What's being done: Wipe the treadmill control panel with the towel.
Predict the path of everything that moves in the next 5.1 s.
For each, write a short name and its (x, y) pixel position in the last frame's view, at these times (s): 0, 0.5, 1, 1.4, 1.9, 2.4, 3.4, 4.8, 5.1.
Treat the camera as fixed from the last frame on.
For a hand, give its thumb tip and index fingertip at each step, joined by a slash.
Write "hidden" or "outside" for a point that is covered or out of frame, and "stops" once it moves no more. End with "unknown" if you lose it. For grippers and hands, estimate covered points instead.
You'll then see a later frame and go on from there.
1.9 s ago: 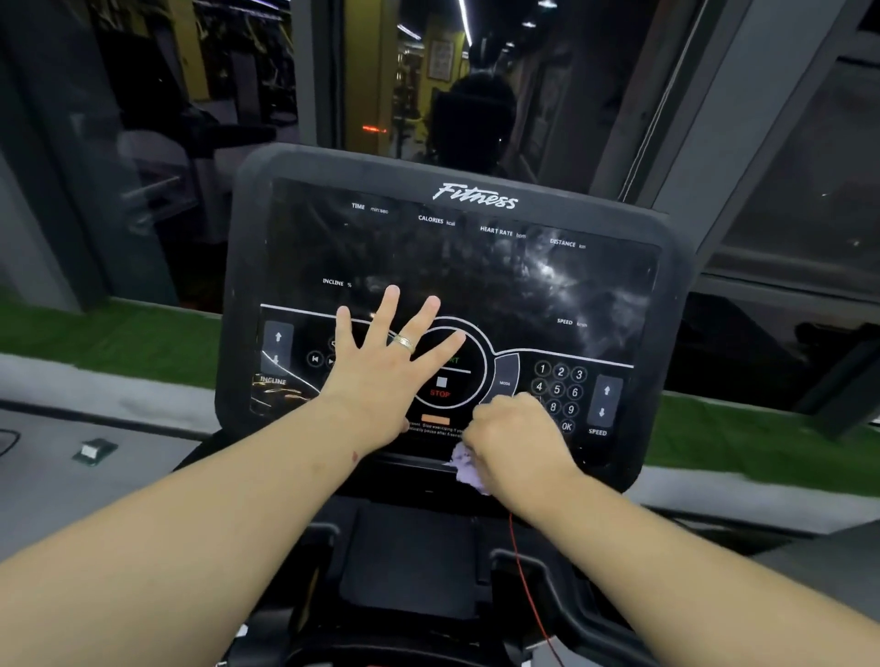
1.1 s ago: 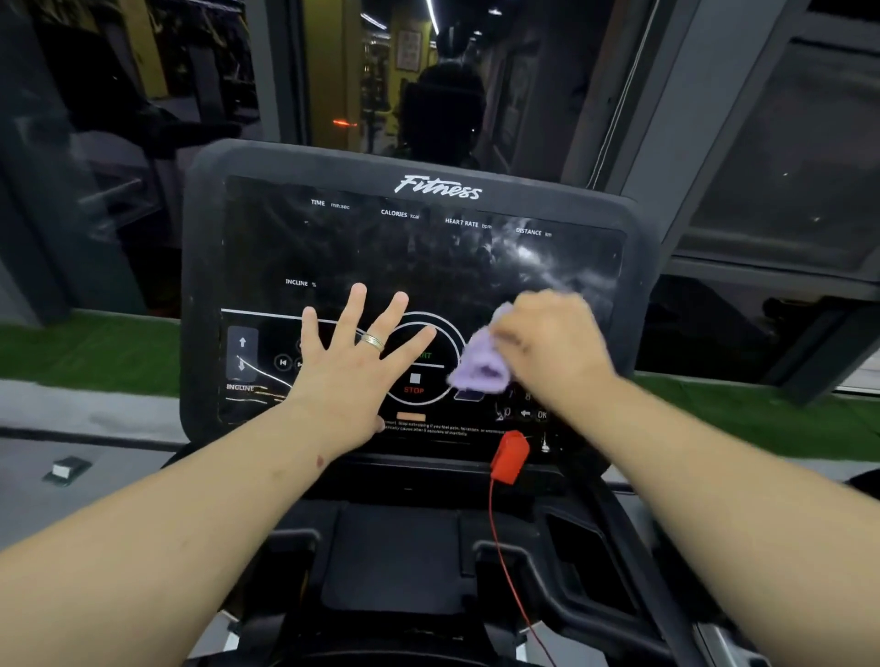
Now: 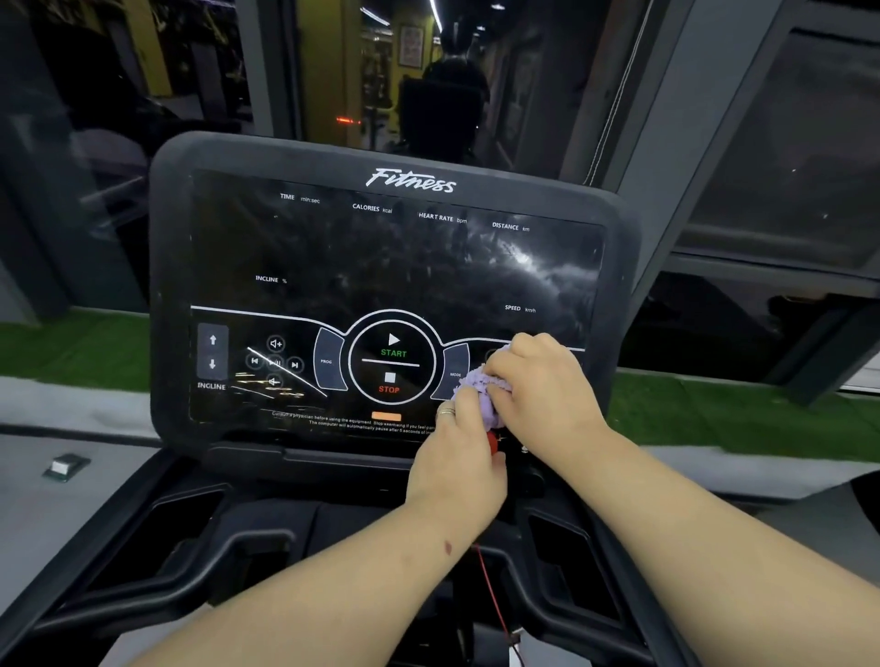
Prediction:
purple towel: (481, 393) (471, 403) (471, 423) (483, 384) (457, 391) (450, 455) (502, 455) (512, 446) (540, 393)
red safety key with cord: (492, 443) (414, 443) (404, 453) stops
left hand: (499, 449)/(475, 400) (426, 451)/(411, 416) (412, 407)/(436, 364) (425, 380)/(472, 296) (419, 373)/(471, 296) (426, 382)/(471, 295) (437, 402)/(472, 296) stops
right hand: (501, 390)/(502, 389) (507, 390)/(497, 384) (503, 412)/(508, 414) (522, 388)/(523, 389) (488, 383)/(489, 397) (483, 457)/(477, 464) (530, 455)/(522, 452) (550, 444)/(543, 439) (579, 413)/(567, 411)

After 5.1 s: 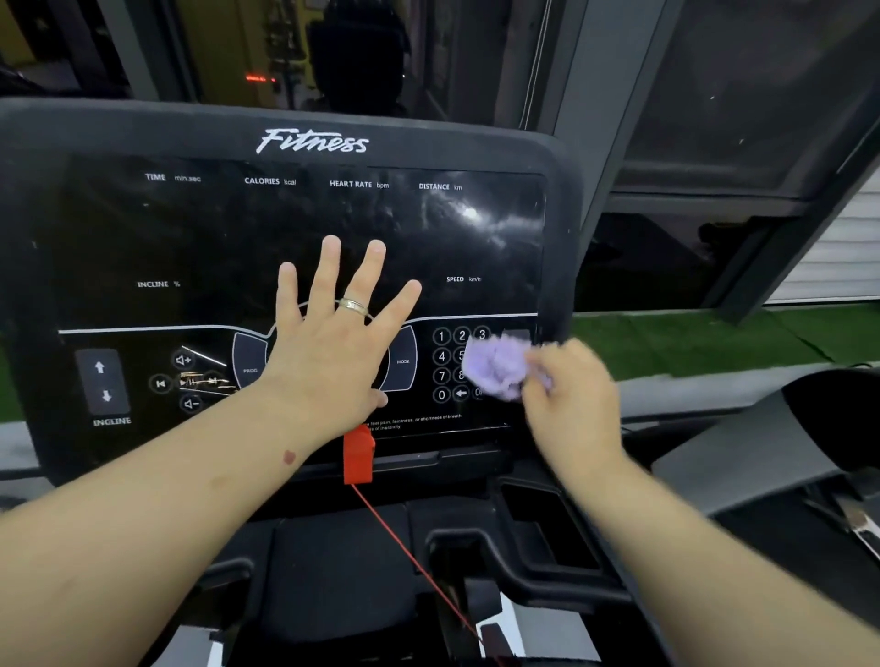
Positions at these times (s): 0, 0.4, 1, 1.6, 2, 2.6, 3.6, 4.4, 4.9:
purple towel: (496, 366) (506, 336) (490, 423) (464, 441) (434, 446) (431, 449) (473, 441) stops
right hand: (539, 381)/(526, 381) (547, 349)/(538, 348) (534, 433)/(528, 435) (488, 430)/(476, 429) (456, 443)/(457, 449) (448, 447)/(444, 459) (489, 435)/(483, 441) (487, 445)/(480, 457) (487, 421)/(479, 430)

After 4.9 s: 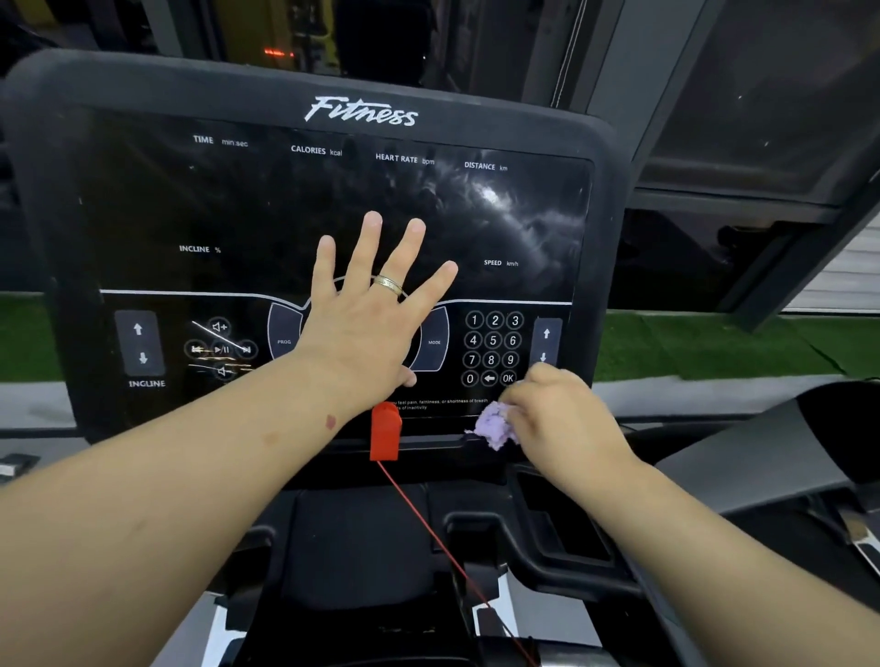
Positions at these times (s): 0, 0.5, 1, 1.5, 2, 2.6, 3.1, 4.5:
purple towel: (495, 425) (462, 421) (480, 417) (484, 421) (496, 419) (468, 419) (438, 419) (515, 419)
right hand: (513, 408)/(504, 416) (464, 436)/(453, 418) (496, 416)/(482, 410) (492, 417)/(479, 415) (512, 418)/(498, 416) (476, 419)/(473, 421) (445, 420)/(448, 421) (521, 414)/(516, 421)

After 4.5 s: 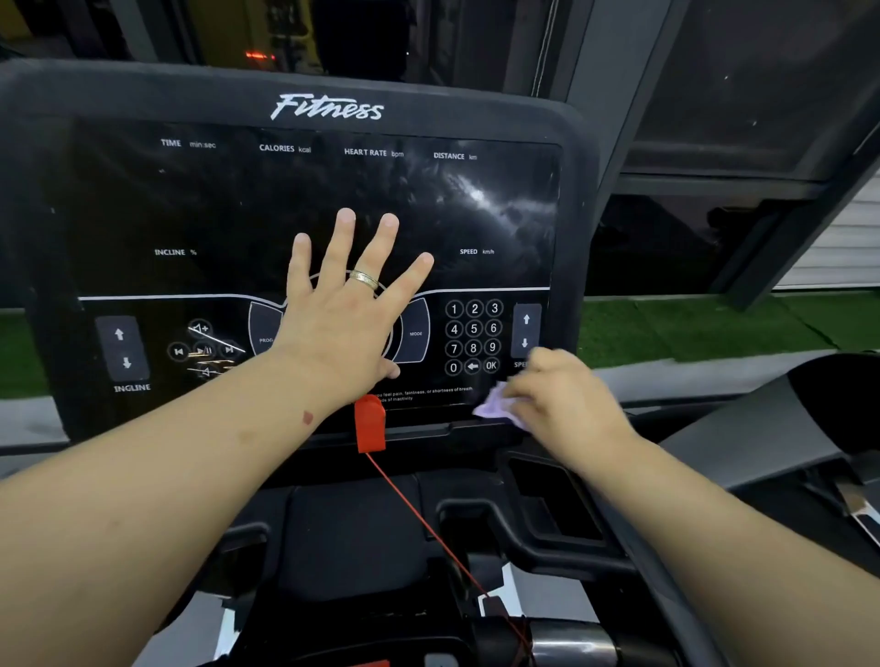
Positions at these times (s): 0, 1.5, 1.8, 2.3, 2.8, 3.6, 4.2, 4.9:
purple towel: (499, 404) (306, 201) (46, 178) (182, 252) (284, 238) (298, 253) (297, 240) (238, 262)
left hand: (400, 367)/(422, 243) (229, 353)/(218, 250) (173, 348)/(202, 320) (205, 248)/(194, 202) (221, 163)/(269, 165) (282, 246)/(304, 253) (294, 251)/(322, 253) (247, 232)/(298, 244)
right hand: (504, 400)/(500, 407) (324, 191)/(319, 218) (35, 154)/(57, 162) (218, 226)/(183, 202) (324, 232)/(327, 259) (364, 137)/(338, 117) (375, 127)/(322, 107) (304, 218)/(255, 186)

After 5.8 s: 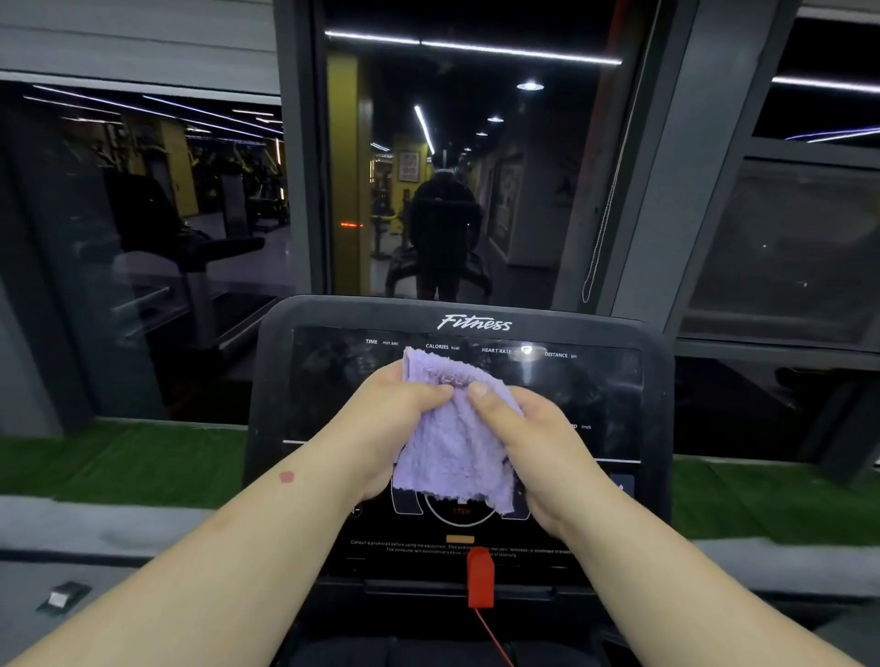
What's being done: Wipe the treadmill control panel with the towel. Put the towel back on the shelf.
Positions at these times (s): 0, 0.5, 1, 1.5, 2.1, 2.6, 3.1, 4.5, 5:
purple towel: (455, 432) (464, 418) (454, 421) (465, 421) (444, 434) (257, 547) hidden hidden hidden
left hand: (444, 395)/(465, 388) (427, 372)/(451, 374) (429, 370)/(448, 380) (468, 406)/(463, 385) (389, 369)/(399, 419) (173, 485)/(210, 537) unknown
right hand: (472, 381)/(461, 395) (497, 373)/(496, 365) (501, 408)/(493, 373) (511, 374)/(471, 390) (500, 369)/(486, 415) (315, 451)/(296, 502) unknown

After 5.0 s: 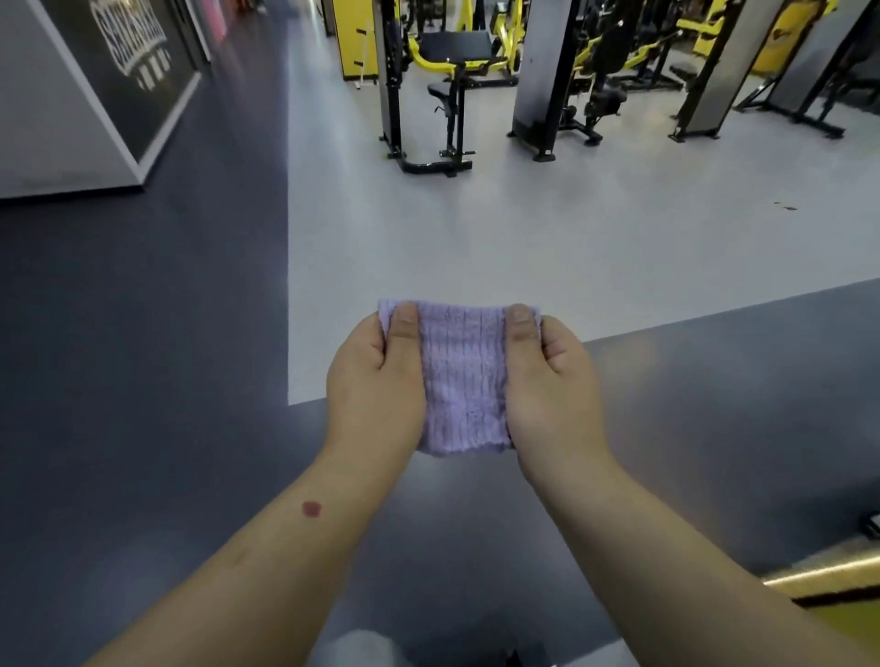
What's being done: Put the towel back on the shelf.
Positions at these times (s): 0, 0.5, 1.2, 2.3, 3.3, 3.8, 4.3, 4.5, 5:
purple towel: (462, 377) (502, 277) (607, 229) (829, 310) outside outside outside outside outside
left hand: (402, 303)/(422, 350) (477, 234)/(489, 255) (600, 199)/(602, 214) outside/(865, 315) outside outside outside outside outside
right hand: (522, 304)/(504, 349) (540, 243)/(529, 269) (640, 212)/(628, 232) (870, 303)/(858, 316) outside outside outside outside outside

